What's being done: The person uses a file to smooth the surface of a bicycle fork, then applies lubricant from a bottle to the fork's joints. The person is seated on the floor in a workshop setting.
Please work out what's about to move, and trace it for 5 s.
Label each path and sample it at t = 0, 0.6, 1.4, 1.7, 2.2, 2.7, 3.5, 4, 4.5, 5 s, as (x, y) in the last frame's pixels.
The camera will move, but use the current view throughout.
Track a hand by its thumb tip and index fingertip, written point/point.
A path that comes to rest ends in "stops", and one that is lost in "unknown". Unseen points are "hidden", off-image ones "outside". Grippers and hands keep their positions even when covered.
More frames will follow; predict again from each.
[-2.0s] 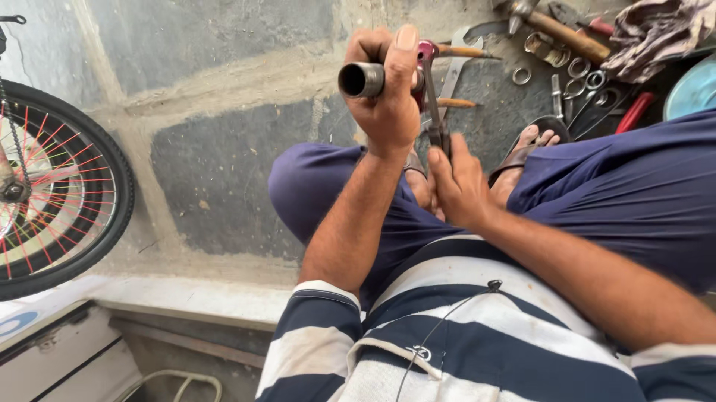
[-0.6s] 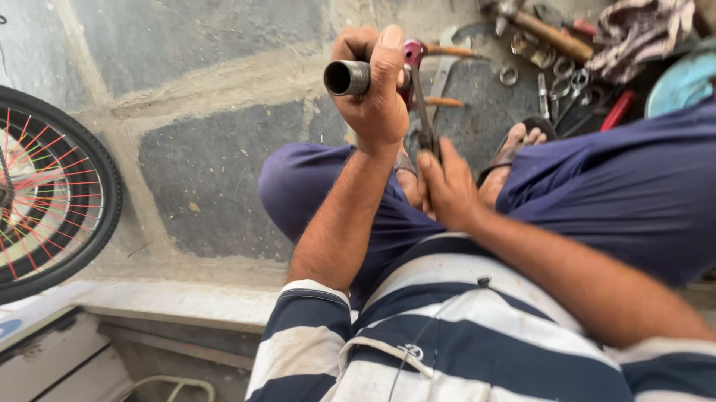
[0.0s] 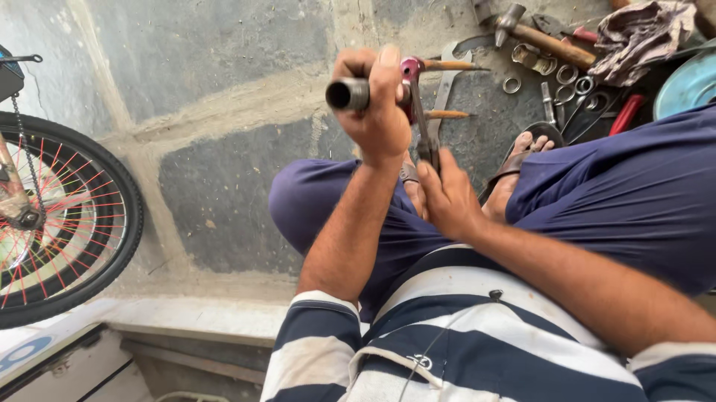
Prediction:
maroon rusty bicycle fork: (411, 89) (439, 76) (440, 81) (438, 77) (415, 85) (422, 84) (473, 87) (405, 78) (424, 91) (440, 88)
metal file with dark handle: (424, 128) (430, 80) (445, 125) (443, 120) (427, 125) (429, 106) (444, 88) (457, 166) (465, 125) (436, 88)
left hand: (389, 55)/(379, 75) (417, 84)/(394, 95) (416, 99)/(392, 104) (422, 73)/(398, 86) (393, 56)/(383, 74) (401, 55)/(389, 78) (447, 117)/(419, 116) (334, 45)/(335, 63) (370, 76)/(365, 89) (400, 80)/(390, 93)
right hand: (424, 152)/(423, 152) (436, 134)/(443, 139) (447, 146)/(449, 148) (442, 142)/(443, 143) (428, 152)/(428, 126) (427, 141)/(430, 135) (463, 140)/(467, 149) (472, 194)/(479, 191) (469, 163)/(473, 172) (444, 143)/(450, 148)

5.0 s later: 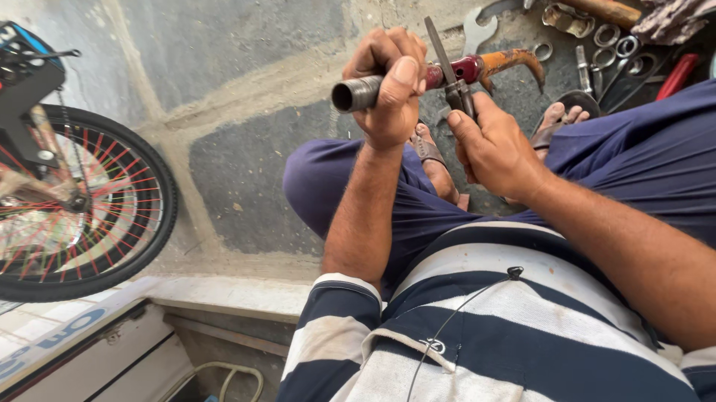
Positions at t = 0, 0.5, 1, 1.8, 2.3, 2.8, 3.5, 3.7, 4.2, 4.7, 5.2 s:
maroon rusty bicycle fork: (450, 74) (461, 80) (448, 75) (453, 90) (441, 71) (424, 63) (435, 68) (434, 64) (434, 63) (438, 63) (433, 70)
metal file with dark handle: (450, 74) (472, 95) (460, 119) (473, 116) (468, 108) (484, 105) (442, 75) (445, 60) (450, 85) (450, 102) (458, 98)
left hand: (407, 69)/(399, 82) (433, 83)/(415, 90) (407, 60)/(402, 75) (421, 75)/(410, 87) (397, 46)/(392, 59) (368, 34)/(366, 59) (383, 47)/(377, 70) (396, 51)/(388, 71) (389, 39)/(386, 62) (388, 36)/(388, 58) (398, 40)/(397, 68)
right hand: (459, 131)/(466, 136) (474, 140)/(482, 148) (457, 135)/(463, 140) (478, 131)/(491, 137) (477, 154)/(486, 165) (485, 148)/(484, 154) (443, 126)/(448, 131) (441, 126)/(450, 140) (447, 126)/(447, 136) (446, 125)/(451, 135) (454, 126)/(461, 135)

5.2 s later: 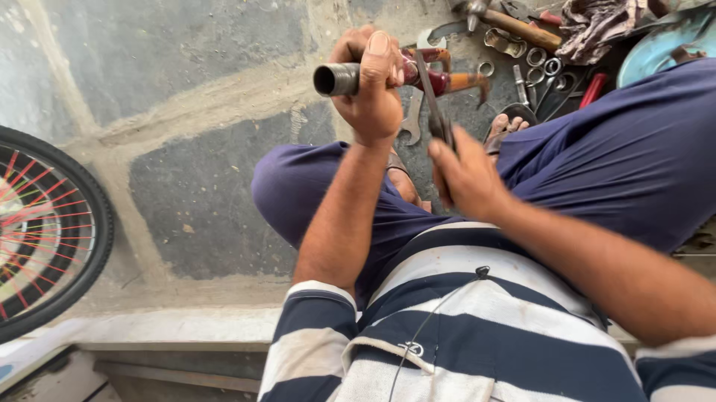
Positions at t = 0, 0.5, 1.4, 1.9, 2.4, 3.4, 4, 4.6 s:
maroon rusty bicycle fork: (416, 71) (427, 77) (400, 78) (413, 83) (426, 84) (423, 36) (430, 16) (409, 10)
metal file with dark handle: (432, 104) (434, 89) (452, 119) (416, 80) (452, 122) stops
left hand: (384, 41)/(381, 68) (402, 53)/(390, 77) (340, 38)/(343, 67) (377, 59)/(370, 80) (400, 58)/(383, 83) (401, 7)/(396, 28) outside (435, 35)/outside
right hand: (430, 129)/(435, 139) (435, 133)/(434, 148) (457, 156)/(457, 169) (424, 126)/(430, 140) (462, 146)/(466, 165) (471, 130)/(484, 119) (488, 96)/(501, 87) (560, 64)/(565, 56)

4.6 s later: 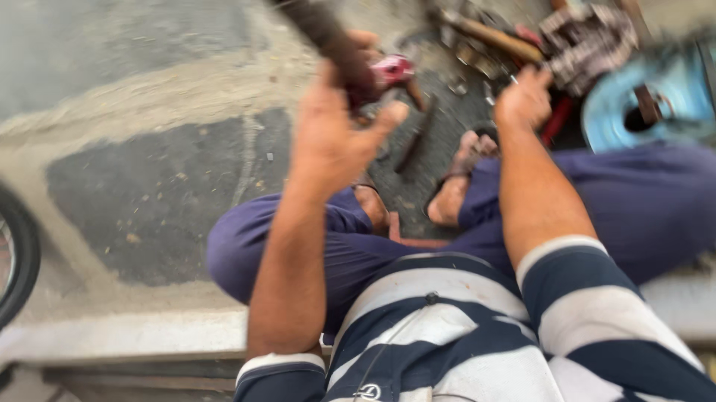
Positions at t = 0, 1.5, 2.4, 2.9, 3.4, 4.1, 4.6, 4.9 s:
maroon rusty bicycle fork: (369, 78) (422, 92) (404, 110) (406, 108) (402, 106) (327, 101) (316, 110) (294, 121)
shiny steel bearing ring: (515, 79) (532, 144) (393, 118) (393, 113) (393, 108) (306, 99) (297, 100) (275, 111)
left hand: (401, 110)/(367, 43) (430, 116)/(414, 75) (433, 117)/(371, 37) (418, 113)/(370, 50) (415, 121)/(380, 67) (268, 116)/(301, 66) (271, 126)/(306, 73) (249, 133)/(266, 76)
right hand: (523, 79)/(528, 70) (479, 231)/(546, 81) (402, 145)/(394, 95) (390, 136)/(392, 96) (388, 127)/(396, 85) (414, 175)/(410, 168) (394, 194)/(408, 174) (384, 211)/(390, 183)

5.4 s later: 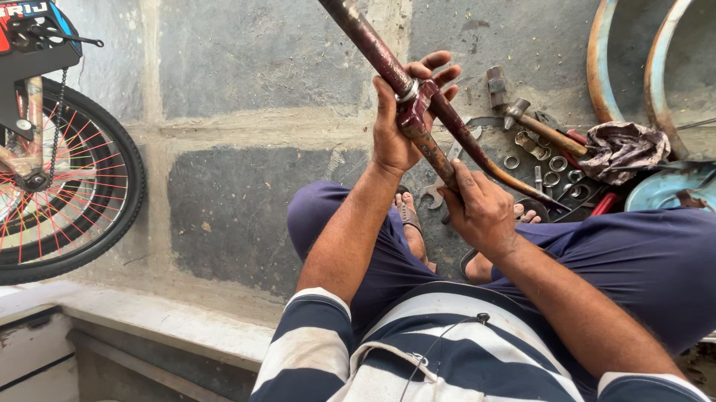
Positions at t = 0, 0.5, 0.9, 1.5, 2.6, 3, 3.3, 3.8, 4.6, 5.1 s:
maroon rusty bicycle fork: (415, 100) (431, 106) (435, 109) (434, 110) (430, 140) (421, 128) (424, 130) (468, 122) (481, 121) (482, 119)
shiny steel bearing ring: (408, 90) (432, 87) (433, 92) (437, 94) (398, 128) (379, 91) (377, 79) (416, 95) (433, 99) (432, 97)
chrome fork crown cover: (533, 145) (533, 145) (533, 145) (533, 145) hidden hidden hidden (542, 42) (495, 72) (503, 61)
left hand: (374, 83)/(425, 82) (423, 90)/(442, 79) (431, 99)/(441, 83) (434, 102)/(443, 84) (414, 151)/(399, 102) (375, 101)/(386, 65) (382, 89)/(386, 56) (423, 85)/(421, 89) (439, 84)/(446, 87) (437, 82)/(444, 85)
right hand: (439, 189)/(454, 159) (453, 182)/(464, 160) (460, 168)/(475, 152) (453, 169)/(461, 164) (525, 147)/(513, 126) (521, 137)/(520, 128) (530, 141)/(526, 141) (573, 48)/(588, 27) (522, 95)/(562, 80) (502, 106)/(544, 71)

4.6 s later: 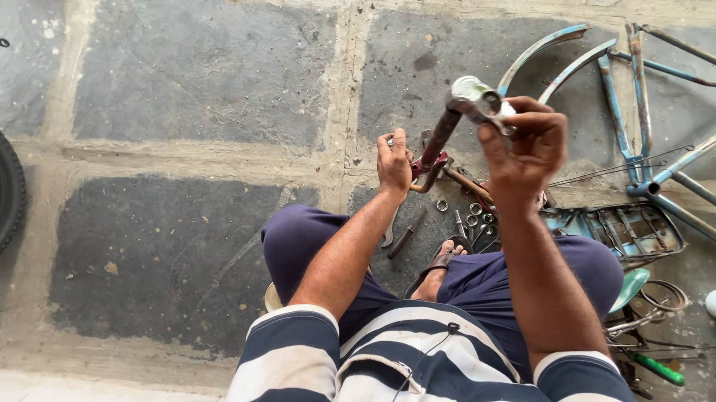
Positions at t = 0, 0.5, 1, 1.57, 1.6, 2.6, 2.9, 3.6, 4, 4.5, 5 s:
maroon rusty bicycle fork: (428, 163) (428, 162) (422, 159) (412, 147) (411, 150) (399, 145) (397, 143) (392, 149) (395, 152) (402, 148) (414, 148)
shiny steel bearing ring: (390, 141) (389, 139) (381, 141) (386, 128) (386, 127) (370, 126) (369, 127) (369, 133) (372, 134) (373, 129) (412, 150)
chrome fork crown cover: (481, 103) (456, 114) (434, 124) (411, 146) (411, 148) (396, 147) (396, 147) (387, 151) (393, 159) (392, 149) (416, 158)
left hand: (399, 128)/(400, 134) (397, 126)/(397, 132) (386, 127)/(389, 127) (378, 122)/(386, 123) (379, 121)/(386, 122) (381, 119)/(373, 122) (380, 120)/(368, 126) (373, 131)/(372, 128) (378, 134)/(377, 129) (370, 127)/(379, 128) (419, 147)/(425, 139)
right hand: (490, 127)/(516, 120) (479, 131)/(501, 114) (428, 138)/(442, 112) (416, 170)/(418, 134) (415, 171)/(418, 134) (401, 159)/(396, 135) (403, 158)/(396, 128) (399, 155)/(400, 136) (401, 167)/(406, 138) (408, 154)/(408, 138) (423, 154)/(427, 135)

